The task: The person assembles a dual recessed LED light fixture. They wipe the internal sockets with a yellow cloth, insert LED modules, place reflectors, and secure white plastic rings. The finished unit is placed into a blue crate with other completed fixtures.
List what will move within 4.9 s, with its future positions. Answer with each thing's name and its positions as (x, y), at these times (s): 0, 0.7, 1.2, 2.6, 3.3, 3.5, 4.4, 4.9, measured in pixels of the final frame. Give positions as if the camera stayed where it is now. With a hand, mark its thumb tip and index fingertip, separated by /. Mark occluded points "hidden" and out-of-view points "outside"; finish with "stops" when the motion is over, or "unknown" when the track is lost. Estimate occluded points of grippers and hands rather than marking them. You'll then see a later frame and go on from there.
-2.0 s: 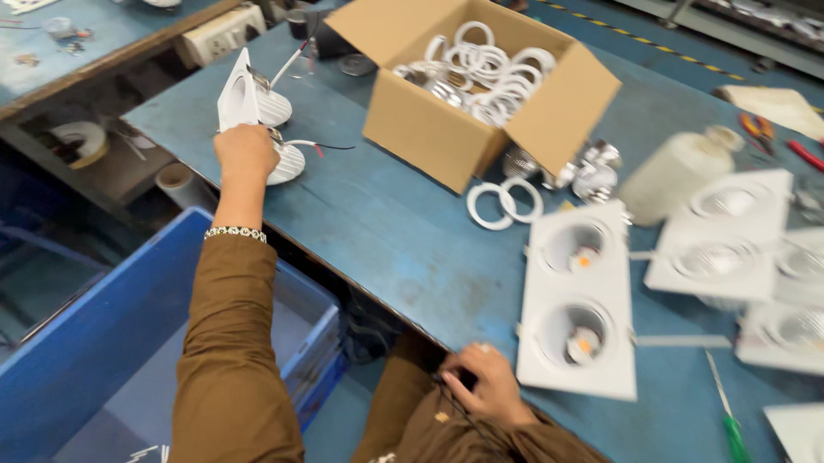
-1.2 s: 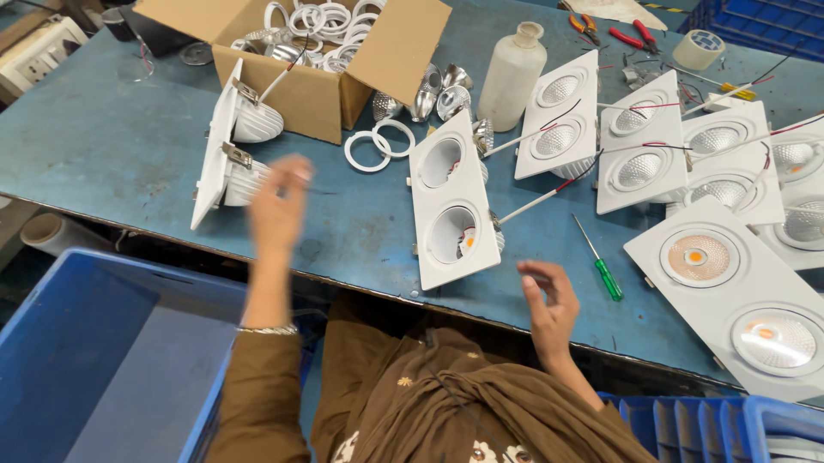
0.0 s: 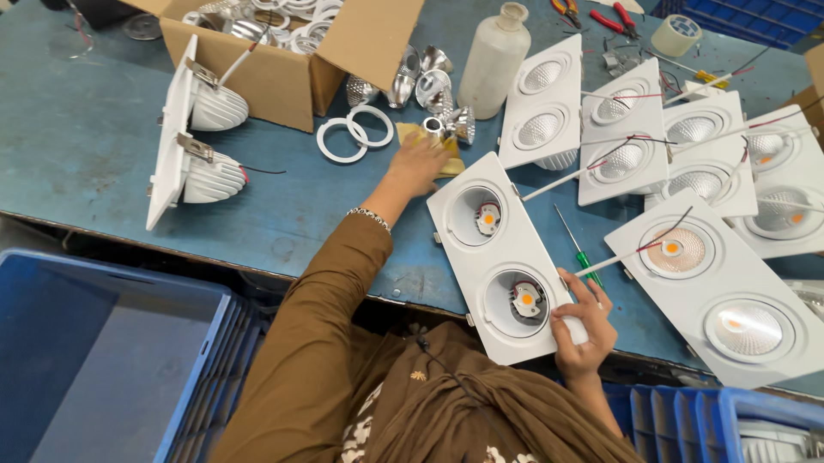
white dual LED fixture with open sockets: (502, 257) (481, 234) (489, 234) (488, 232) (501, 243) stops
yellow cloth: (435, 149) (386, 237) (452, 269) (461, 282) (390, 252) stops
translucent plastic bottle: (493, 62) (493, 62) (493, 62) (493, 62) (493, 62) (487, 45) (410, 147) (414, 154)
left hand: (441, 176)/(449, 155) (369, 221)/(379, 213) (499, 286)/(510, 279) (490, 298)/(511, 288) (382, 228)/(383, 220) (389, 228)/(391, 218) stops
right hand: (556, 318)/(558, 313) (528, 297)/(544, 268) (536, 292)/(551, 260) (544, 297)/(554, 261) (478, 75)/(541, 33) (471, 80)/(527, 46) (458, 165)/(440, 108) (453, 159)/(412, 140)

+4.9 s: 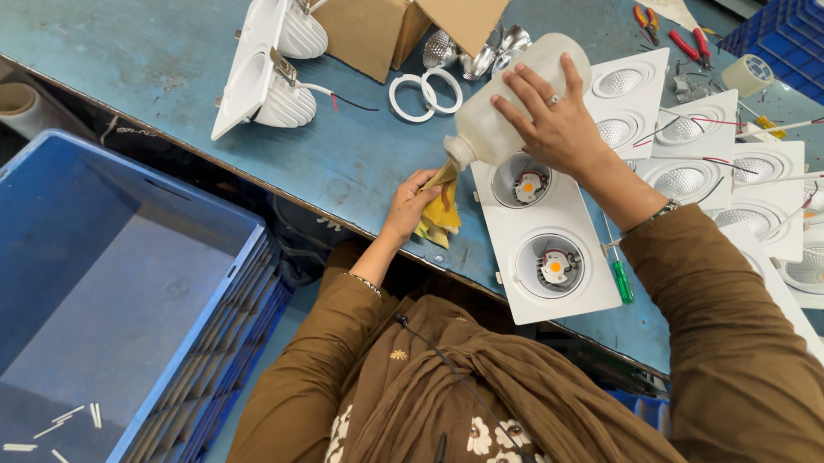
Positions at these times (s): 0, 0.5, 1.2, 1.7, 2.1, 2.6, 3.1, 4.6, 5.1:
yellow cloth: (439, 206) (444, 206) (448, 209) (456, 208) (514, 257) (508, 247) (510, 242) (492, 238) (500, 245)
translucent plastic bottle: (519, 103) (582, 48) (597, 46) (582, 69) hidden hidden hidden hidden hidden
left hand: (438, 187)/(446, 175) (442, 192)/(450, 179) (448, 193)/(455, 182) (452, 194)/(457, 182) (521, 244)/(526, 235) (550, 265)/(562, 257) (554, 262)/(569, 257) (546, 261)/(551, 250) (553, 267)/(571, 271)
right hand: (524, 128)/(496, 97) (557, 76)/(623, 13) (570, 62)/(627, 38) (599, 100)/(615, 80) (675, 274)/(675, 269) (574, 261)/(588, 254) stops

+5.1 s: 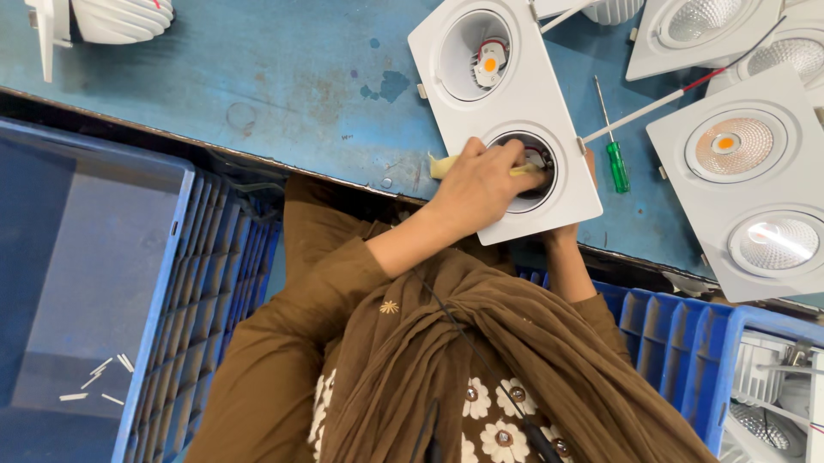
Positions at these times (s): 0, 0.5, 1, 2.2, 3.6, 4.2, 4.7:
yellow cloth: (448, 166) (447, 162) (447, 159) (441, 164) (450, 147) (437, 155) (440, 152)
left hand: (516, 183)/(540, 182) (511, 189)/(512, 181) (512, 177)/(526, 163) (510, 188)/(511, 175) (518, 176)/(526, 168) (498, 184)/(498, 182) (504, 187)/(506, 182)

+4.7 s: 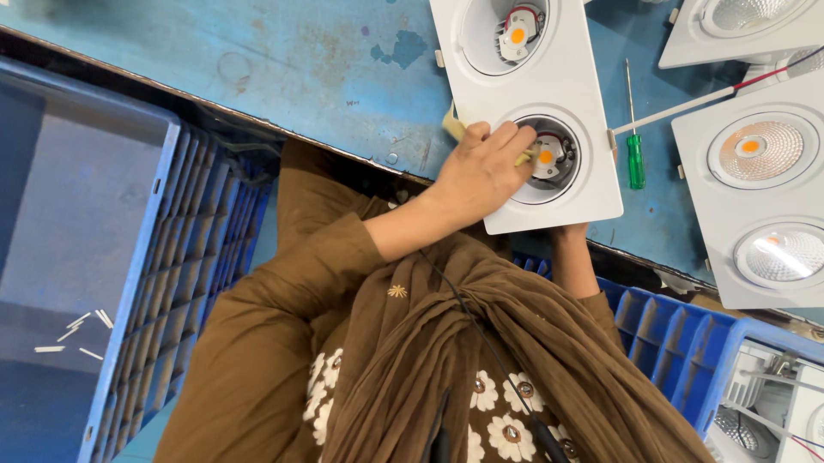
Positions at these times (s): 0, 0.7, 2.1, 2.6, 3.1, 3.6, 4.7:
white dual LED fixture with open sockets: (527, 94) (526, 101) (501, 113) (503, 113) (500, 113) stops
yellow cloth: (458, 129) (459, 87) (457, 70) (392, 54) (381, 71) (376, 77) (382, 78)
left hand: (521, 171)/(524, 167) (459, 64)/(478, 36) (450, 90)/(473, 74) (455, 78)/(466, 67) (453, 87)/(465, 71) (445, 78)/(459, 51) (439, 101)/(457, 99)
right hand: (572, 162)/(578, 138) (596, 168)/(590, 142) (552, 134)/(557, 75) (550, 140)/(554, 80) stops

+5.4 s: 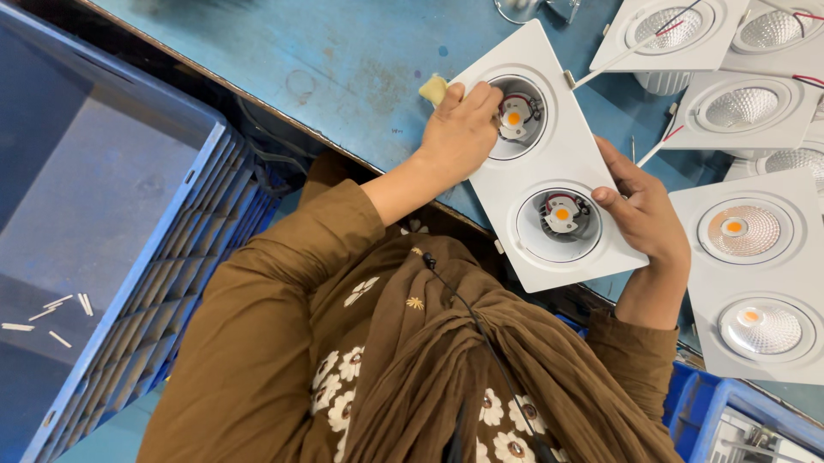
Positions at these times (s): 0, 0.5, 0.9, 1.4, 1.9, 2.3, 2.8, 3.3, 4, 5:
white dual LED fixture with open sockets: (538, 161) (537, 162) (540, 162) (544, 163) (550, 172) (556, 179) (559, 182) (557, 184) (557, 180) (562, 138)
yellow cloth: (436, 90) (482, 126) (433, 96) (448, 73) stops
silver cone reflector: (518, 8) (518, 8) (518, 8) (518, 8) (518, 8) (518, 8) (504, 10) outside (381, 53) (559, 198)
left hand: (488, 128)/(486, 126) (492, 111)/(509, 93) (424, 72)/(443, 52) (408, 9)/outside (530, 12)/outside (576, 20)/outside (502, 35)/outside (460, 27)/outside (395, 74)/(394, 19) (550, 231)/(575, 190)
right hand: (593, 190)/(592, 142) (590, 193)/(593, 144) (591, 191)/(592, 145) (597, 188)/(594, 145) (595, 193)/(595, 153) (592, 198)/(587, 156) (596, 204)/(594, 159) (596, 200)/(592, 157) (602, 194)/(594, 157) (617, 170)/(611, 148)

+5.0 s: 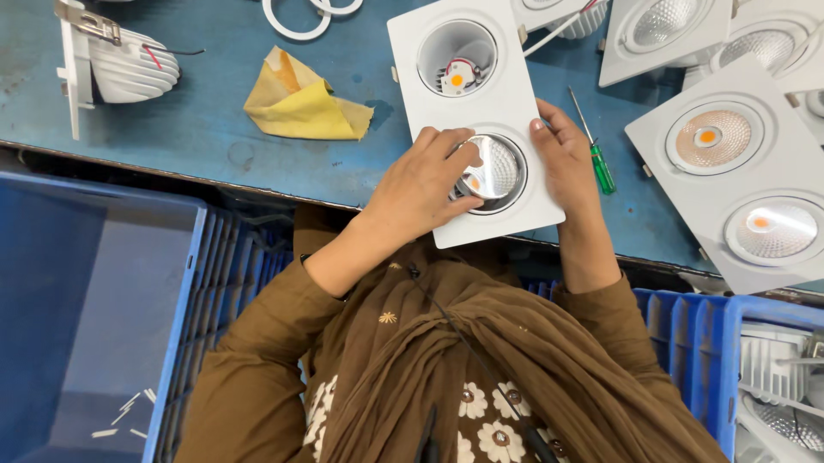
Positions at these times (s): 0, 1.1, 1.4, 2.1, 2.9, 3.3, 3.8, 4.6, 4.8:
white dual LED fixture with open sockets: (475, 113) (468, 120) (468, 120) (465, 118) (462, 123) (461, 121) (475, 117) (479, 130) (479, 137)
silver cone reflector: (487, 170) (481, 176) (480, 176) (480, 174) (482, 181) (480, 178) (490, 173) (491, 186) (491, 195)
left hand: (475, 205)/(475, 160) (466, 201)/(465, 179) (476, 212)/(487, 172) (483, 209)/(483, 165) (474, 220)/(482, 179) (468, 212)/(482, 177) (412, 93)/(417, 104) outside outside
right hand: (534, 122)/(526, 104) (522, 124)/(518, 103) (521, 124)/(517, 102) (517, 124)/(514, 101) (513, 131)/(510, 98) (511, 129)/(509, 95) (517, 133)/(521, 100) (522, 142)/(527, 106) (524, 150)/(528, 118)

